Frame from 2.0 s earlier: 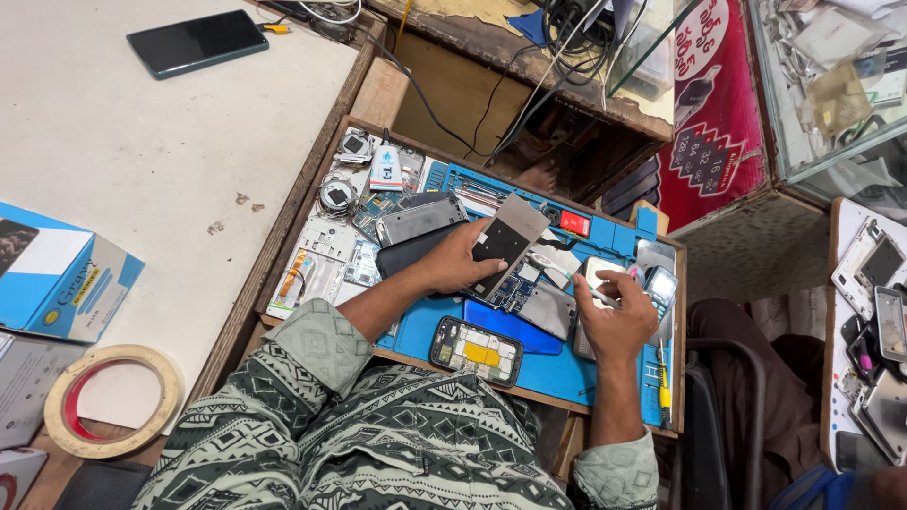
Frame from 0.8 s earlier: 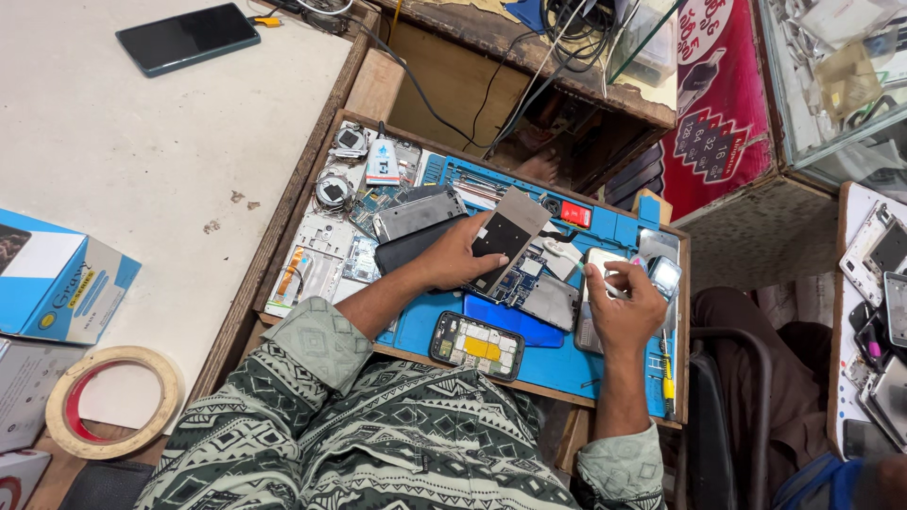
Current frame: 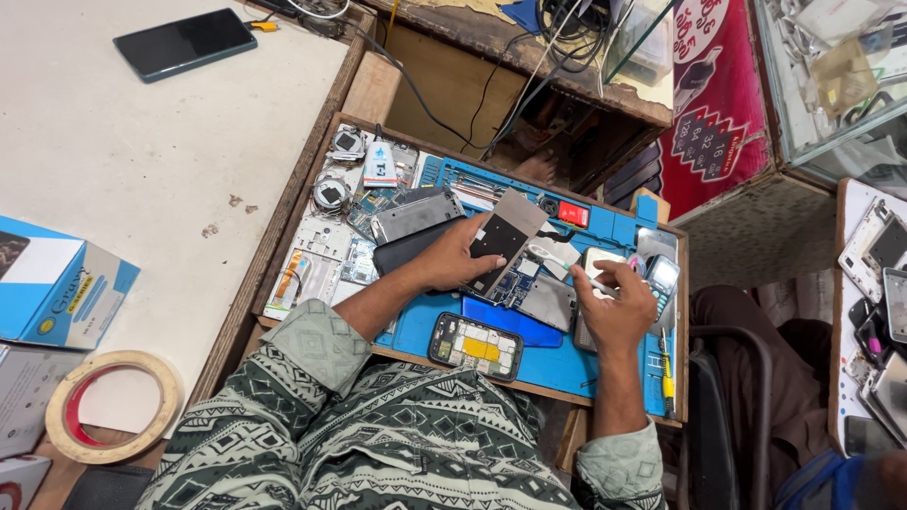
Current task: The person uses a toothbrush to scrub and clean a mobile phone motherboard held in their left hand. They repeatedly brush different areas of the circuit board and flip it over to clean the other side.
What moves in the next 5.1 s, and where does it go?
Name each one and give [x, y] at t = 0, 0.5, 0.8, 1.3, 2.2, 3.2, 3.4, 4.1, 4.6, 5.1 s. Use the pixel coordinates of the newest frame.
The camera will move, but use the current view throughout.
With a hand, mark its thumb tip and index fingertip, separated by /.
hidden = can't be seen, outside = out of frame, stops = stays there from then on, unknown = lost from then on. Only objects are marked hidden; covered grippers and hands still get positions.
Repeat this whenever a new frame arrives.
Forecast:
green and white toothbrush: [575, 272] [570, 274] [560, 274] [555, 275] [548, 290] [552, 286] [550, 285] [546, 280] stops
right hand: [573, 269]/[597, 268] [566, 270]/[592, 266] [559, 272]/[582, 267] [557, 274]/[578, 266] [547, 293]/[553, 271] [549, 293]/[545, 277] stops

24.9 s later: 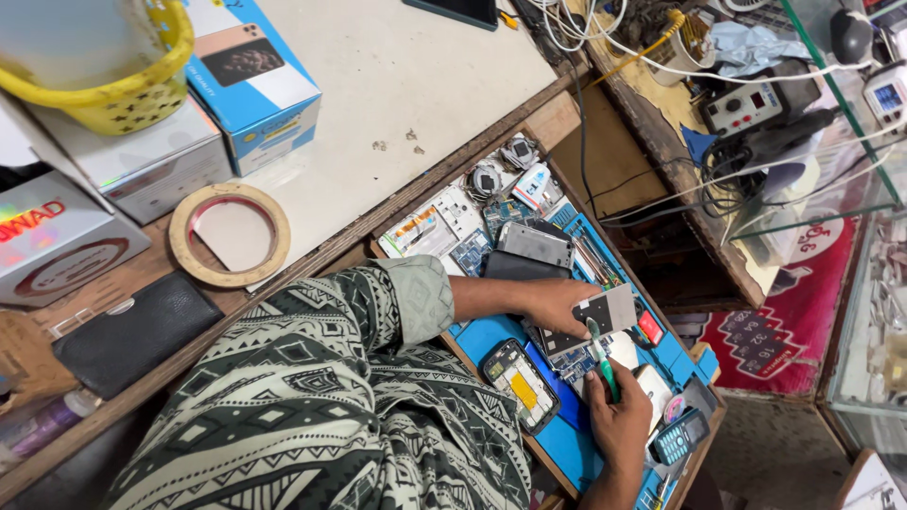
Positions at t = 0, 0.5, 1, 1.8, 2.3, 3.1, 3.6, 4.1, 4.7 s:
green and white toothbrush: [604, 366] [606, 366] [607, 365] [608, 365] [609, 366] [608, 366] [608, 367] [611, 367] [624, 377]
left hand: [583, 337]/[595, 311] [586, 339]/[595, 314] [586, 339]/[597, 313] [586, 337]/[603, 311] [585, 339]/[604, 310] [586, 339]/[605, 313] [585, 339]/[606, 312] [588, 340]/[606, 314] [588, 341]/[617, 296]
right hand: [591, 374]/[606, 359] [593, 377]/[606, 363] [594, 376]/[608, 362] [597, 374]/[610, 362] [597, 377]/[611, 363] [597, 379]/[612, 366] [597, 380]/[613, 365] [604, 379]/[617, 367] [621, 385]/[632, 369]

